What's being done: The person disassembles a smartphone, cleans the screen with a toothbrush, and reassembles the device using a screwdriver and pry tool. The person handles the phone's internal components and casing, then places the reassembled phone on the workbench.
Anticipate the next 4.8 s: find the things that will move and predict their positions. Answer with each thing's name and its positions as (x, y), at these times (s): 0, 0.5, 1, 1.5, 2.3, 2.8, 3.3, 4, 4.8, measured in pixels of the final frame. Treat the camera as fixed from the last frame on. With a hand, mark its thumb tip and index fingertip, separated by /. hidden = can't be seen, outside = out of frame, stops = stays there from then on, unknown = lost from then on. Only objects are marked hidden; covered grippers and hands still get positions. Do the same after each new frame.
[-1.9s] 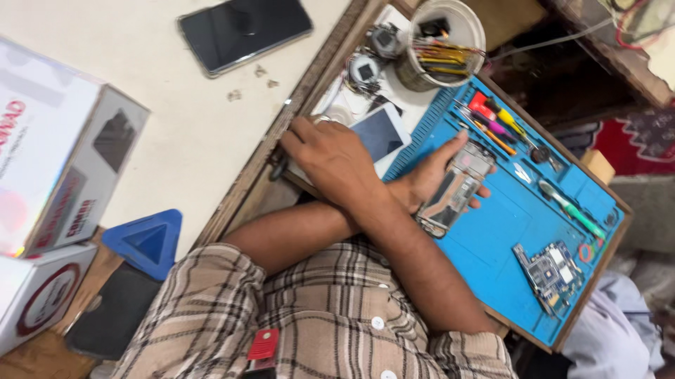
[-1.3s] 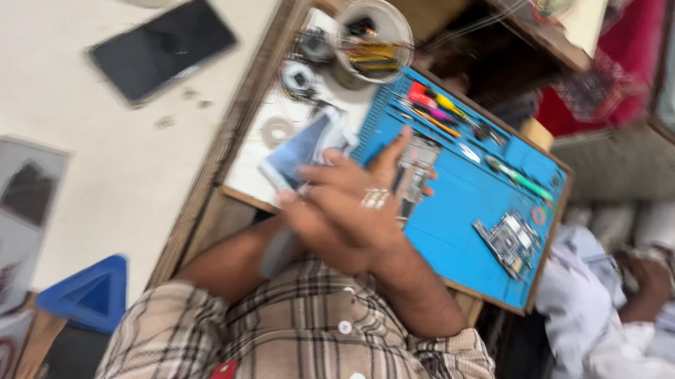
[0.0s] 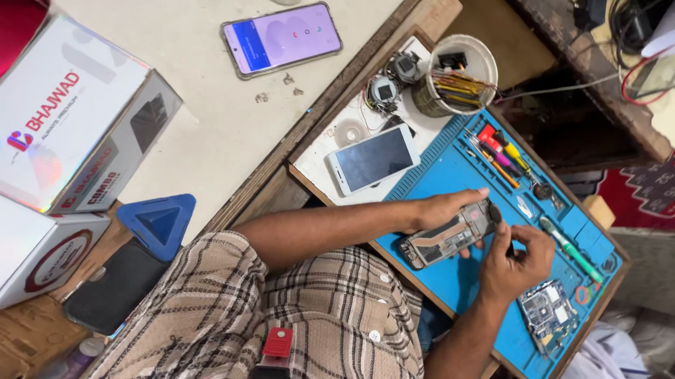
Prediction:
opened smartphone frame with screen: (448, 235) (454, 233) (481, 220) (468, 227) (453, 239) (456, 237) (458, 242) (451, 249) (461, 213)
black and white toothbrush: (506, 238) (503, 245) (470, 274) (470, 274) (489, 275) (525, 268) (523, 269) (509, 248) (483, 267)
left hand: (486, 191)/(495, 230) (490, 183)/(492, 224) (488, 180)/(502, 204) (487, 184)/(489, 219) (487, 192)/(495, 228) (482, 212)/(492, 226) (489, 220)/(492, 230) (489, 232)/(489, 242) (449, 147)/(501, 184)
right hand: (504, 221)/(509, 235) (512, 232)/(518, 229) (281, 131)/(309, 72) (245, 151)/(259, 86) (487, 268)/(506, 259) (515, 271)/(530, 259) (521, 270)/(534, 254) (504, 260)/(514, 236) (441, 279)/(483, 251)

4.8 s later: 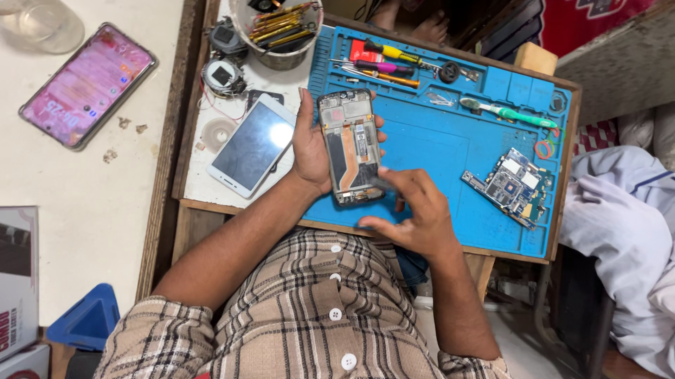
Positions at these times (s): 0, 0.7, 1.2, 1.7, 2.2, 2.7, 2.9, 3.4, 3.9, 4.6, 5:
opened smartphone frame with screen: (351, 146) (322, 112) (320, 113) (321, 113) (331, 117) (366, 136) (373, 141) (386, 154) (382, 163) (361, 134) (366, 137)
black and white toothbrush: (390, 187) (407, 172) (388, 169) (381, 172) (426, 161) (412, 165) (399, 168) (447, 160) (446, 165) (409, 159) (412, 168)
left hand: (295, 92)/(372, 96) (288, 98)/(352, 87) (281, 100)/(344, 87) (274, 94)/(343, 86) (270, 95)/(358, 93) (344, 108)/(391, 120) (371, 116)/(389, 124) (389, 130)/(395, 128) (388, 139)/(407, 143) (346, 115)/(402, 108) (361, 122)/(387, 103)
right hand: (366, 218)/(386, 171) (403, 172)/(408, 158) (379, 174)/(384, 165) (372, 177)/(377, 168) (418, 162)/(423, 154) (412, 174)/(411, 156) (405, 177)/(402, 161) (423, 161)/(429, 126) (390, 164)/(431, 118) (413, 160)/(416, 134) (450, 109)/(447, 100)

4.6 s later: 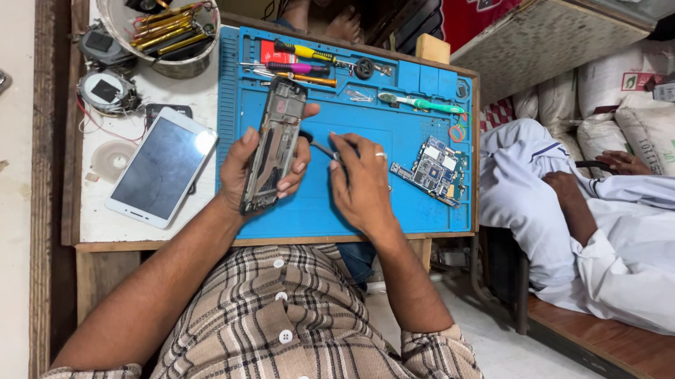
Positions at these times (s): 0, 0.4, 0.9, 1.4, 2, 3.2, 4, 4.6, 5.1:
opened smartphone frame with screen: (273, 145) (281, 146) (282, 150) (282, 156) (282, 155) (279, 148) (301, 158) stops
small thin metal piece: hidden hidden hidden hidden (354, 95) (318, 168) (311, 163) stops
left hand: (250, 129)/(313, 110) (270, 133)/(298, 106) (275, 132)/(298, 111) (280, 137)/(291, 114) (279, 138)/(293, 120) (235, 126)/(312, 112) (303, 182)/(302, 101) (307, 186)/(300, 104) (315, 187)/(293, 103)
right hand: (336, 161)/(335, 134) (364, 102)/(360, 94) (358, 103)/(361, 99) (359, 106)/(352, 96) (363, 107)/(352, 89) (324, 172)/(326, 161) (314, 169)/(319, 159) (314, 172)/(318, 162) (319, 172)/(324, 165)

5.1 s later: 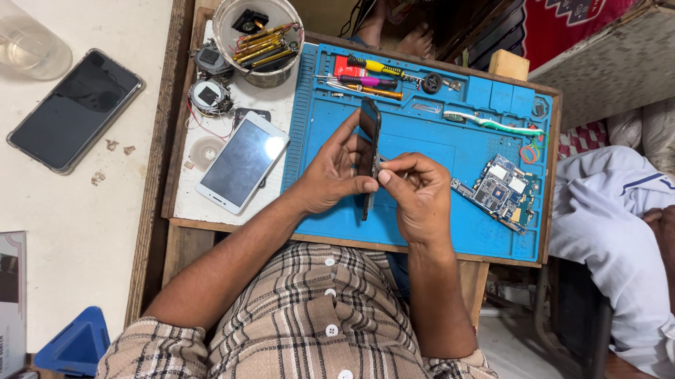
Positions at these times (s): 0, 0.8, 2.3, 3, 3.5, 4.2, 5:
opened smartphone frame with screen: (369, 158) (369, 157) (373, 163) (360, 167) (363, 169) (361, 169) (354, 170)
small thin metal piece: (379, 164) (378, 162) (384, 159) (355, 157) (355, 160) (383, 158) (401, 180)
left hand: (376, 186)/(364, 107) (376, 179)/(362, 109) (381, 192)/(362, 107) (345, 145)/(385, 152) (342, 145)/(392, 141) (336, 142)/(376, 149) (372, 188)/(360, 109)
right hand: (382, 173)/(387, 166) (385, 169)/(386, 160) (386, 167)/(392, 162) (354, 161)/(363, 159) (354, 165)/(364, 165) (385, 163)/(389, 159) (403, 183)/(407, 181)

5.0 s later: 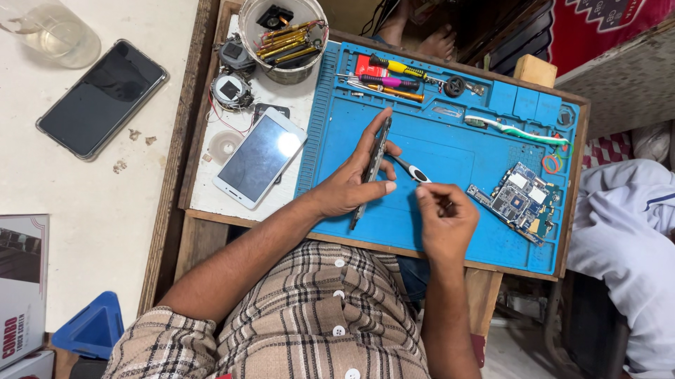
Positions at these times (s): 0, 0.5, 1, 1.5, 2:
opened smartphone frame with screen: (372, 171) (371, 164) (366, 161) (375, 167) (387, 182)
small thin metal piece: (419, 184) (400, 201) (387, 196) hidden hidden
left hand: (390, 190)/(384, 110) (395, 183)/(380, 107) (390, 182)/(373, 106) (395, 193)/(388, 111) (404, 207)/(415, 127)
right hand: (420, 187)/(425, 185) (403, 207)/(402, 196) (424, 204)/(422, 187) (435, 208)/(431, 194) (422, 178)/(428, 173)

